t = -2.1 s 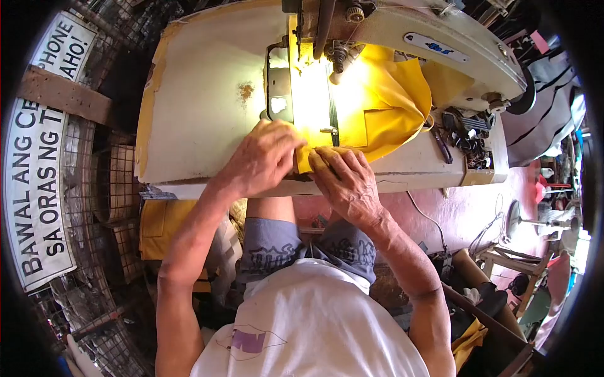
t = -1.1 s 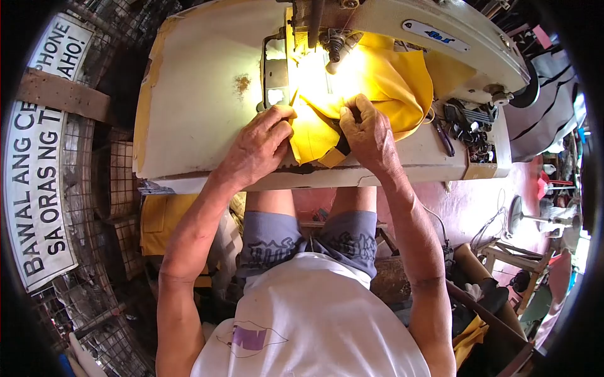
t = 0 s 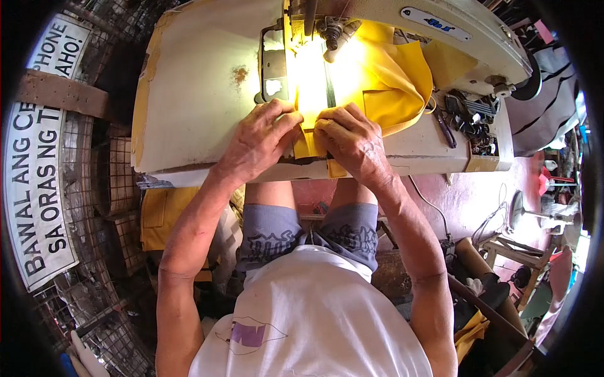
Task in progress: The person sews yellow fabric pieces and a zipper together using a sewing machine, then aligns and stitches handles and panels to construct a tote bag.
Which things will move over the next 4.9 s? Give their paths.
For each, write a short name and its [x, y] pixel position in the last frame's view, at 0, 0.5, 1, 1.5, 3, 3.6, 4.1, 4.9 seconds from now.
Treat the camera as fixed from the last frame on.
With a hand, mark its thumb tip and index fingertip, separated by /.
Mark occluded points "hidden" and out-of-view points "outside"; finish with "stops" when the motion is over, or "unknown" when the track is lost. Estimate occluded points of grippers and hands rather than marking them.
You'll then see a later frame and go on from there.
yellow bag piece with black zipper: [361, 91] [360, 92] [360, 92] [358, 92] [357, 81] [364, 73] [364, 62] [373, 56]
left hand: [292, 135]/[298, 118] [299, 142]/[303, 126] [296, 133]/[299, 111] [295, 113]/[298, 91] [295, 110]/[300, 86] [290, 103]/[291, 88] [288, 86]/[293, 70] [287, 62]/[287, 50]
right hand: [322, 137]/[321, 126] [324, 155]/[320, 134] [318, 177]/[311, 149] [315, 183]/[311, 148] [307, 159]/[307, 116] [305, 149]/[306, 103] [299, 126]/[304, 85] [347, 120]/[351, 74]

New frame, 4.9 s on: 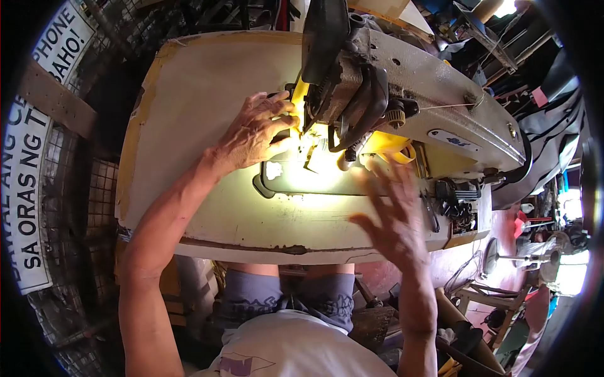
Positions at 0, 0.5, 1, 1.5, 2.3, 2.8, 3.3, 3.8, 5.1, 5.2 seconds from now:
yellow bag piece with black zipper: [377, 143] [308, 103] [318, 74] [211, 101] [160, 146] [163, 141] [166, 151] stops
dark thread snips: [430, 214] [430, 214] [430, 214] [430, 214] [430, 214] [428, 208] [283, 176] [263, 155] [426, 216] [426, 216]
black sewing machine handwheel: [522, 162] [527, 149] [526, 157] [523, 161] [519, 163] [521, 158] stops
left hand: [292, 142]/[293, 127] [293, 112]/[300, 98] [305, 76]/[306, 63] [227, 131]/[217, 121] [232, 139]/[248, 124] [261, 154]/[252, 148] [268, 147]/[262, 141] [268, 144]/[263, 137] [295, 128]/[298, 119] [299, 127]/[299, 116]
right hand: [346, 219]/[358, 175] [534, 134]/[532, 127] [508, 187]/[514, 177] [517, 181]/[512, 172] [507, 170]/[515, 160] [428, 218]/[433, 206] [292, 195]/[287, 168] [268, 173]/[266, 155] [526, 165]/[520, 159] [525, 173]/[515, 163]

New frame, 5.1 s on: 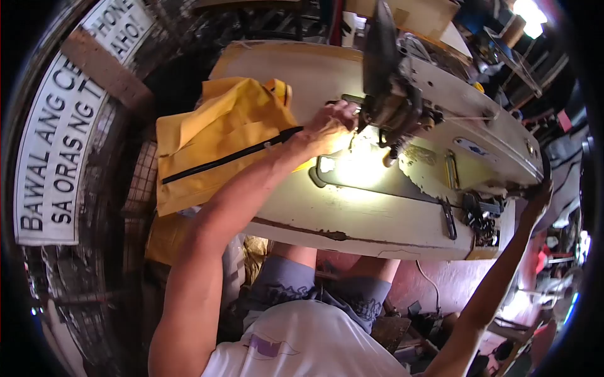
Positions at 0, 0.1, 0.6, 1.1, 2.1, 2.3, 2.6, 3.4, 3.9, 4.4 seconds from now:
yellow bag piece with black zipper: [226, 137] [226, 137] [226, 137] [226, 137] [229, 136] [230, 142] [220, 154] [246, 126] [287, 243] [312, 226]
left hand: [348, 133]/[351, 125] [351, 132]/[352, 123] [345, 96]/[345, 89] [334, 103]/[332, 90] [161, 186]/[157, 184] [182, 203]/[183, 195] [182, 235]/[189, 228] [88, 223]/[57, 223] [198, 196]/[198, 185] [234, 210]/[223, 185]
right hand: [547, 186]/[543, 180] [546, 192]/[538, 183] [545, 165]/[544, 146] [534, 196]/[544, 186] [377, 221]/[376, 208] [309, 196]/[305, 174] [278, 155]/[275, 99] [319, 94]/[322, 62] [371, 191]/[366, 172] [368, 197]/[384, 195]

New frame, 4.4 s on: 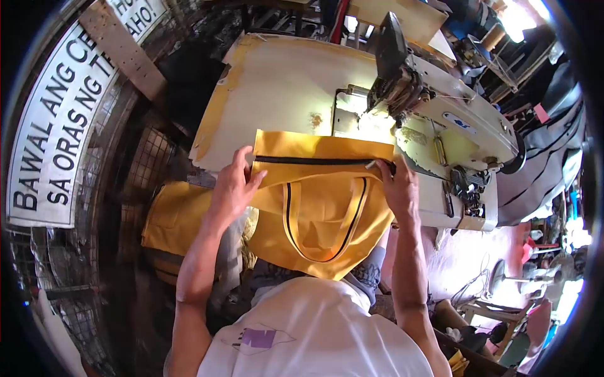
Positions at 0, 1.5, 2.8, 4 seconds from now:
yellow bag piece with black zipper: [321, 198] [393, 222] [408, 207] [389, 186]
left hand: [262, 172]/[253, 149] [382, 184]/[391, 167] [425, 194]/[432, 164] [407, 152]/[415, 138]
right hand: [377, 162]/[388, 162] [473, 251]/[471, 244] [430, 142]/[434, 122] [408, 153]/[416, 137]

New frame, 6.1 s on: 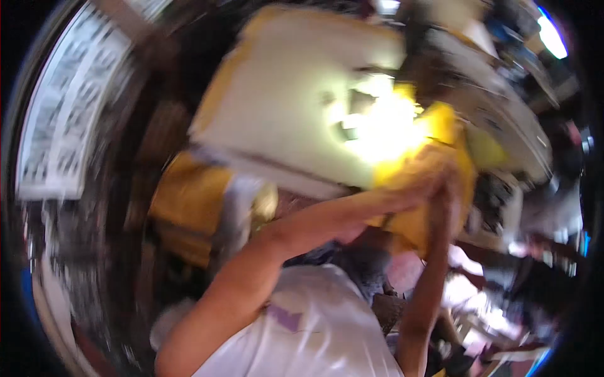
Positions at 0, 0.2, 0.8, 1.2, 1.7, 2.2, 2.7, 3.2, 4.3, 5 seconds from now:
yellow bag piece with black zipper: [425, 174] [423, 166] [426, 169] [417, 177] [433, 195] [437, 196] [433, 193] [434, 188] stops
yellow fabric panel with handles: outside outside outside outside outside outside outside [467, 348] [133, 166] [347, 159]
left hand: [434, 179]/[441, 162] [401, 217]/[416, 198] [211, 223]/[204, 216] [289, 246]/[301, 226] [410, 190]/[419, 174] [413, 194]/[420, 176] [408, 187]/[417, 173] [412, 296]/[417, 290] [202, 78]/[211, 65] [257, 106]/[262, 98]
right hand: [442, 180]/[441, 162] [440, 172]/[443, 155] [440, 170]/[442, 153] [436, 177]/[444, 157] [436, 320]/[448, 317] outside outside outside/[474, 375] [359, 355]/[370, 362] [330, 222]/[336, 207]

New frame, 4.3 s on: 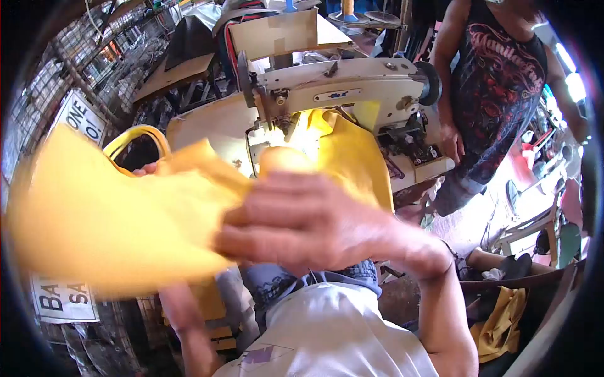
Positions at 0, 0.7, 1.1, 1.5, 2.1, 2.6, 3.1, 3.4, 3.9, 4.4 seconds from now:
yellow fabric panel with handles: [137, 212] [266, 191] [259, 198] [239, 194] [227, 195] [232, 194] [234, 193] [235, 192] [240, 188] [242, 185]
left hand: [153, 183]/[155, 173] [198, 192]/[199, 186] [204, 185]/[200, 192] [203, 173]/[200, 177] [211, 180]/[207, 176] [219, 170]/[217, 165] [225, 166]/[223, 156] [227, 163]/[224, 158] [228, 161]/[226, 152] [228, 162]/[227, 153]
right hand: [270, 254]/[251, 234] [287, 239]/[283, 227] [297, 241]/[282, 226] [299, 238]/[283, 225] [281, 208]/[269, 195] [280, 213]/[269, 202] [277, 213]/[269, 202] [279, 214]/[269, 202] [281, 215]/[270, 202] [284, 218]/[274, 205]

